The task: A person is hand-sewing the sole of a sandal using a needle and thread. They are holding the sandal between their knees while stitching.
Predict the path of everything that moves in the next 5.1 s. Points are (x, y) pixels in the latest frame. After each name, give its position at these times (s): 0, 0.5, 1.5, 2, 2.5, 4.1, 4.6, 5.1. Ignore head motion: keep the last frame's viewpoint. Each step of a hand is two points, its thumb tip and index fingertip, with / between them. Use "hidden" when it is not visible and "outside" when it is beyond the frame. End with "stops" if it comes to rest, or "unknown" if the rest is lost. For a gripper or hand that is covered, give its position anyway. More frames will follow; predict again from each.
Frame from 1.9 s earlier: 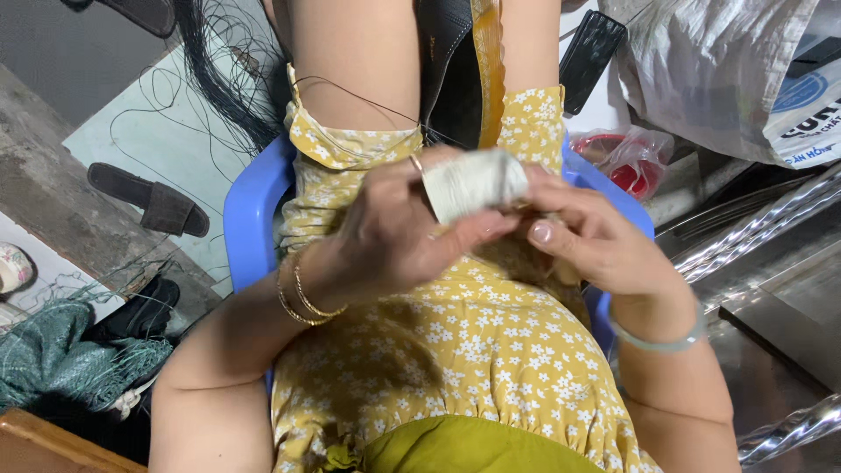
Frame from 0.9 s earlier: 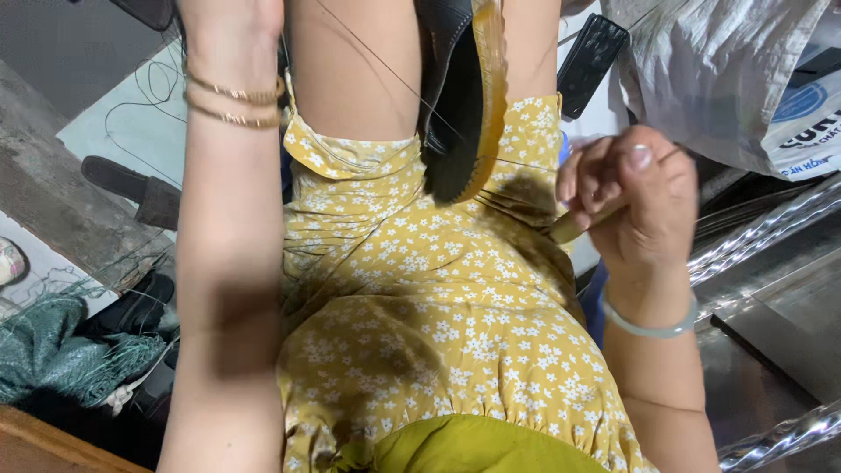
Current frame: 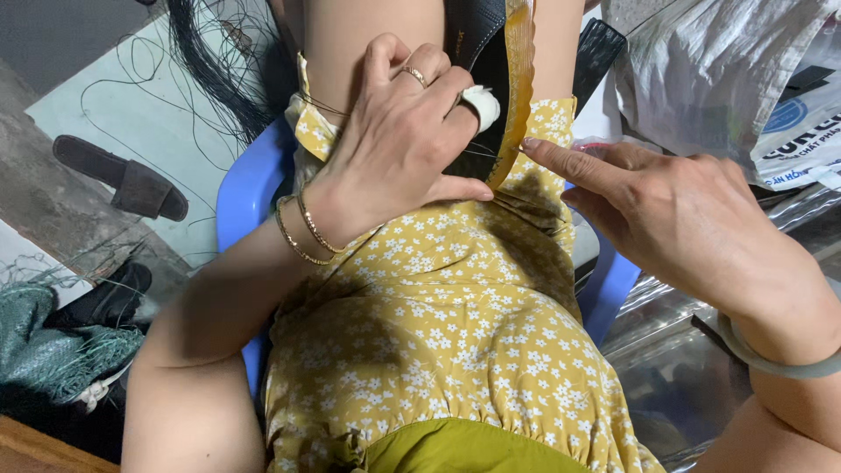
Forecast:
black sandal with amber sole: (494, 85) (501, 80) (498, 99) (488, 87) (473, 100) (473, 100) (473, 100) (463, 88)
wooden-handled stitching awl: (587, 164) (597, 168) (548, 171) (597, 197) (628, 205) (608, 189) (678, 165) (508, 80)
black sewing thread strand: (322, 106) (327, 108) (330, 117) (530, 162) (416, 99) (417, 63) (574, 160) (407, 126)
left hand: (488, 207)/(454, 127) (496, 200)/(468, 116) (474, 148)/(478, 129) (492, 160)/(483, 137) (338, 47)/(320, 84) unknown
right hand: (574, 202)/(535, 146) (575, 199)/(540, 144) (548, 186)/(531, 132) (635, 226)/(582, 183) (639, 211)/(588, 203) (618, 156)/(604, 189) (752, 71)/(696, 115) (481, 89)/outside

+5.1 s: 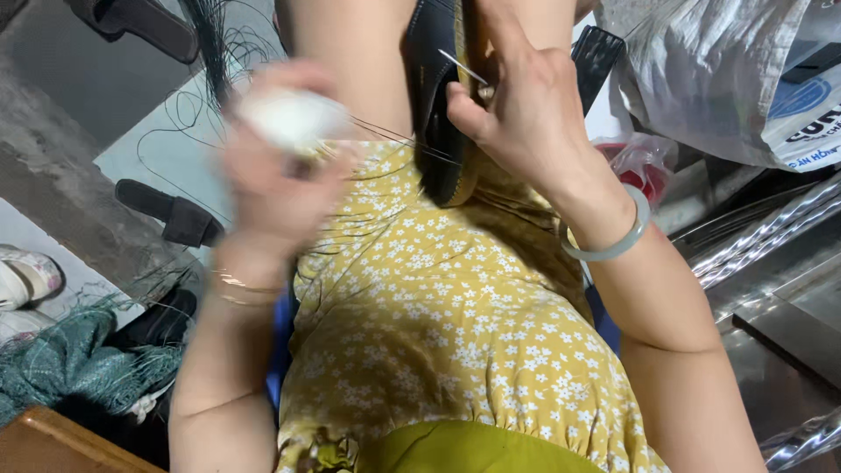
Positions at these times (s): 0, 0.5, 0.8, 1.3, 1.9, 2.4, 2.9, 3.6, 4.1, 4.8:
black sandal with amber sole: (443, 99) (460, 123) (463, 115) (475, 110) (478, 117) (461, 121) (460, 126) (457, 133) (466, 129) (441, 131)
wooden-handled stitching awl: (484, 87) (525, 133) (532, 213) (532, 217) (499, 212) (507, 208) (630, 244) (541, 206) (529, 221) (784, 181)
black sewing thread strand: (392, 137) (264, 200) (303, 197) hidden hidden (453, 186) (518, 197) (369, 140) (373, 127) (535, 187)
left hand: (300, 138)/(299, 116) (94, 192)/(63, 182) (442, 245)/(458, 137) (458, 243)/(487, 132) (459, 236)/(498, 135) (449, 217)/(458, 196) (465, 210)/(459, 189) (446, 211)/(456, 164) (490, 191)/(474, 167) (395, 218)/(354, 213)
right hand: (461, 98)/(473, 6) (501, 164)/(516, 82) (541, 242)/(506, 193) (544, 247)/(504, 198) (502, 230)/(488, 209) (511, 222)/(513, 208) (634, 264)/(559, 213) (502, 209)/(506, 217) (532, 170)/(545, 190) (755, 153)/(779, 109)

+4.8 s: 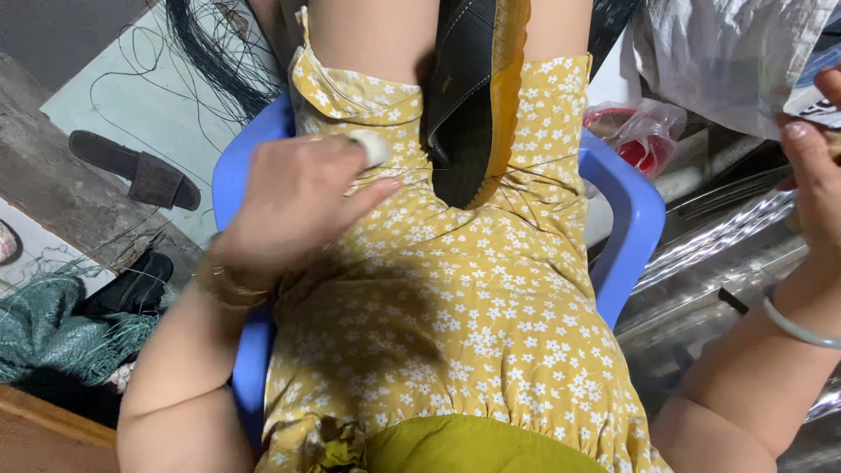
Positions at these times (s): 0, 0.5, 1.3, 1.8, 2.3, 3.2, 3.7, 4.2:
black sandal with amber sole: (477, 99) (477, 99) (477, 99) (480, 85) (500, 81) (495, 88) (490, 92) (481, 80)
wooden-handled stitching awl: (817, 164) (596, 189) (634, 146) (568, 188) (559, 185) (538, 176) (551, 182) (566, 189)
black sewing thread strand: (552, 160) (395, 56) (354, 139) (330, 97) (382, 122) (472, 163) (549, 182) (380, 82)
right hand: (792, 132)/(826, 83) (605, 186)/(600, 209) (608, 173)/(600, 112) (576, 219)/(530, 161) (571, 208)/(526, 160) (542, 196)/(520, 146) (667, 278)/(610, 222) (524, 185)/(527, 188)

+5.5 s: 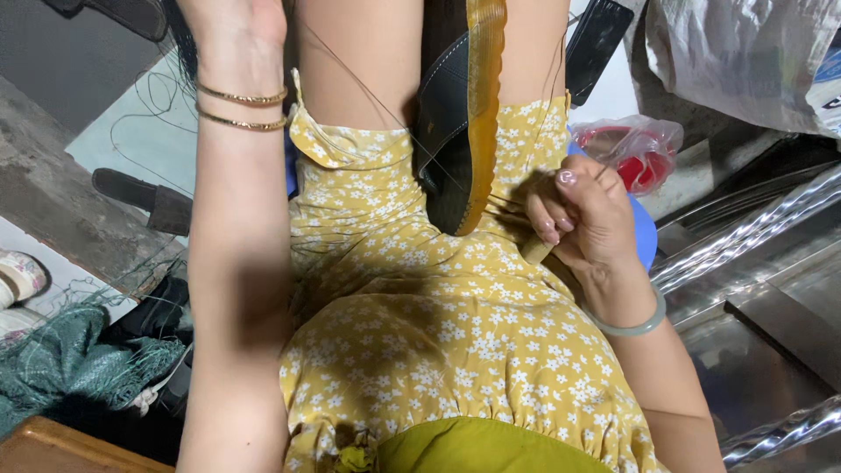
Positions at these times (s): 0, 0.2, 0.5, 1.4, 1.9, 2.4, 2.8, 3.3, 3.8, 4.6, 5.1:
black sandal with amber sole: (460, 118) (460, 118) (460, 118) (479, 104) (462, 108) (475, 109) (463, 105) stops
wooden-handled stitching awl: (552, 234) (607, 210) (620, 143) (552, 196) (523, 189) (535, 195) (706, 267) (577, 200) (560, 272) (600, 186) (650, 174)
black sewing thread strand: (374, 99) (436, 171) (385, 152) (350, 138) (445, 239) (453, 239) (536, 200) (378, 124) (373, 118) (387, 75) (412, 89)
right hand: (561, 178)/(582, 209) (629, 167)/(620, 199) (600, 180)/(601, 138) (564, 211)/(516, 172) (528, 214)/(533, 189) (546, 217)/(510, 168) (693, 269)/(631, 234) (543, 230)/(562, 197) (543, 243)/(490, 224) (605, 188)/(599, 214) (612, 147)/(617, 190)

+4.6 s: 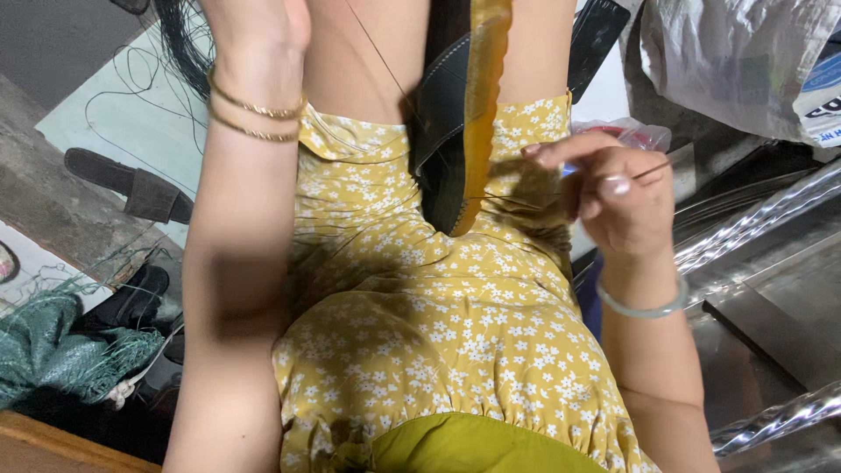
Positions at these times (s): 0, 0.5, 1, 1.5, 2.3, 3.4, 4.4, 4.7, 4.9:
black sandal with amber sole: (461, 121) (461, 121) (461, 121) (462, 106) (453, 104) (479, 105) (468, 127) stops
wooden-handled stitching awl: (598, 191) (649, 181) (562, 190) (558, 189) (533, 187) (525, 189) (604, 202) (568, 206) (559, 218)
black sewing thread strand: (388, 68) (413, 83) (370, 146) (441, 244) (426, 245) (455, 232) (388, 127) (391, 117) (375, 101)
right hand: (603, 192)/(594, 218) (613, 153)/(615, 195) (554, 222)/(513, 167) (550, 220)/(511, 167) (510, 220)/(531, 152) (530, 189)/(502, 151) (565, 235)/(566, 189) (523, 194)/(528, 204) (509, 214)/(514, 214)

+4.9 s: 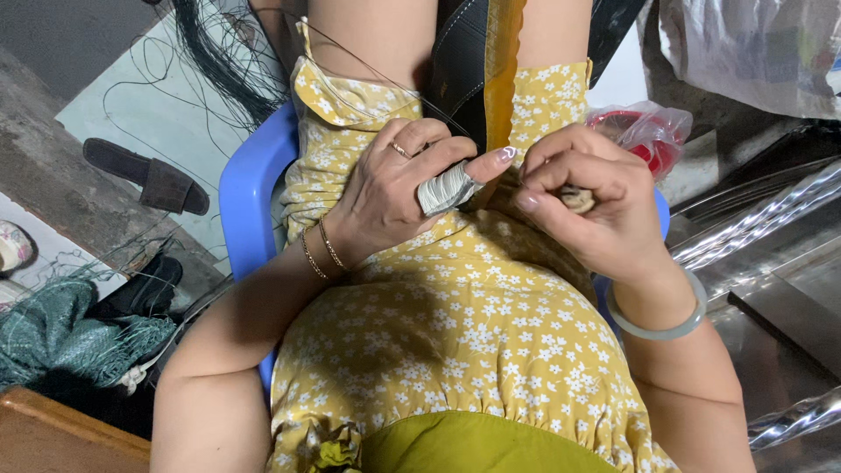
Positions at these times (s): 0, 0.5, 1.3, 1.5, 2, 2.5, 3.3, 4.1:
black sandal with amber sole: (476, 99) (476, 99) (476, 99) (476, 99) (476, 99) (476, 99) (489, 79) (485, 84)
wooden-handled stitching awl: (574, 200) (554, 189) (648, 150) (591, 216) (677, 94) (587, 176) (588, 177) (553, 172)
black sewing thread strand: (381, 76) (378, 81) (401, 42) (387, 61) (416, 157) (472, 162) (479, 157) (480, 159)
right hand: (521, 196)/(526, 196) (508, 199)/(503, 176) (605, 151)/(599, 173) (631, 164)/(623, 211) (631, 134)/(650, 88) (583, 205)/(537, 157) (588, 207)/(547, 152) (549, 185)/(546, 159)

